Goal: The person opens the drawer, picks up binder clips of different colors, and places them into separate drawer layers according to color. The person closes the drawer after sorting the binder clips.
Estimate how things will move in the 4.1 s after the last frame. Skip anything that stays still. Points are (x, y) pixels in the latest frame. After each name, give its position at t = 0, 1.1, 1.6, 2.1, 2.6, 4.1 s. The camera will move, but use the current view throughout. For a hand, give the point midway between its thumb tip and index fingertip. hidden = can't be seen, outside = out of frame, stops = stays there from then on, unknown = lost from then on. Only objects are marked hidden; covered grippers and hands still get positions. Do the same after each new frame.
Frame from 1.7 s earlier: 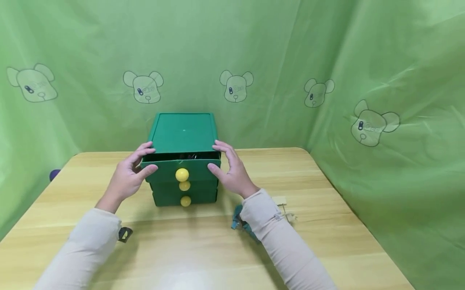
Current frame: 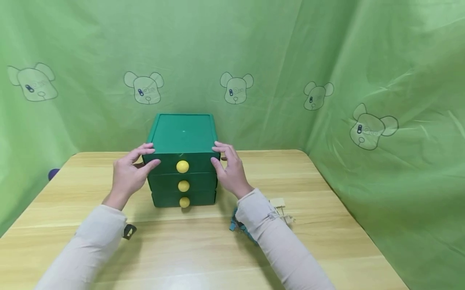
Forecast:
green middle drawer with yellow knob: (184, 183) (183, 184) (182, 186) (180, 196) (180, 208) (181, 209)
left hand: (169, 155) (178, 143) stops
right hand: (224, 152) (194, 191) (193, 194) (192, 206) (192, 220) (286, 195)

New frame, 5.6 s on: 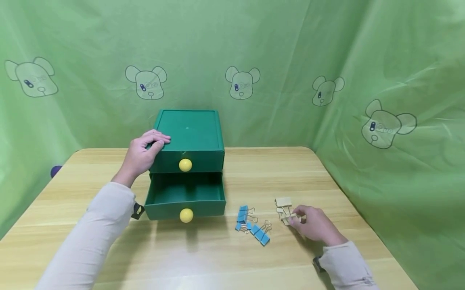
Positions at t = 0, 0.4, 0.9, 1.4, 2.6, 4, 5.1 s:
large pale yellow binder clip: (291, 220) (292, 219) (294, 217) (292, 213) (288, 202) (276, 188) (262, 181)
right hand: (300, 217) (303, 218) (304, 216) (300, 213) (297, 201) (286, 190) (272, 183)

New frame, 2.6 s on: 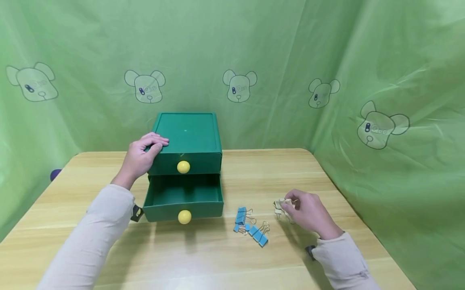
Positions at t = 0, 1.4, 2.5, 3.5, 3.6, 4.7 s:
large pale yellow binder clip: (286, 202) (273, 189) (259, 182) (243, 181) (241, 181) (222, 181)
right hand: (294, 201) (283, 190) (269, 184) (254, 182) (253, 182) (236, 181)

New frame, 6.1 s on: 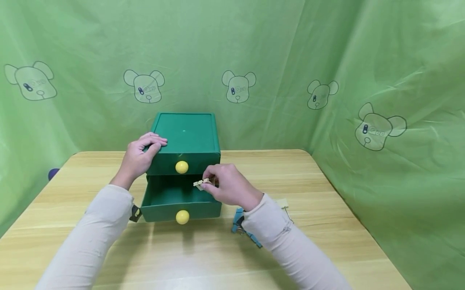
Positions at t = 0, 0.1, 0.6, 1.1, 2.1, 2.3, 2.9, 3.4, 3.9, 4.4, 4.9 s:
large pale yellow binder clip: (201, 184) (201, 185) (179, 198) stops
large pale yellow binder clip: (282, 203) (282, 203) (282, 203) (282, 203) (282, 203) (282, 203) (278, 204) (278, 202) (279, 199) (278, 195) (276, 192)
right hand: (215, 184) (214, 183) (216, 180) (230, 180) (271, 183) (278, 184) (286, 196) (285, 200) (287, 197) (287, 191) (284, 188)

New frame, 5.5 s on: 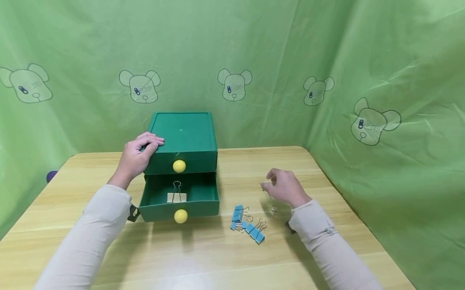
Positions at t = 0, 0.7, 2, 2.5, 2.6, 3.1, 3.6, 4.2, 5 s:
large pale yellow binder clip: (267, 184) (260, 178) (244, 175) (236, 172) (233, 172) (225, 172) (216, 172) (208, 172) (201, 176)
right hand: (275, 181) (268, 176) (252, 172) (244, 171) (241, 171) (233, 170) (225, 169) (216, 169) (210, 174)

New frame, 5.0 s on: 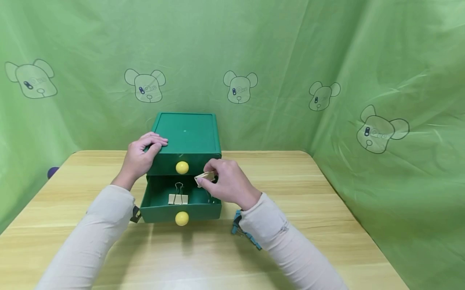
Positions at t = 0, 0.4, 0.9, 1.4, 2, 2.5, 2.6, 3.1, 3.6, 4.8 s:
large pale yellow binder clip: (204, 178) (200, 189) stops
small pale yellow binder clip: hidden hidden hidden (275, 214) (275, 214) (276, 212) (277, 212) (278, 211) (276, 205) (262, 194)
right hand: (214, 176) (221, 177) (237, 179) (255, 185) (279, 195) (286, 209) (286, 212) (290, 213) (287, 207) (272, 192)

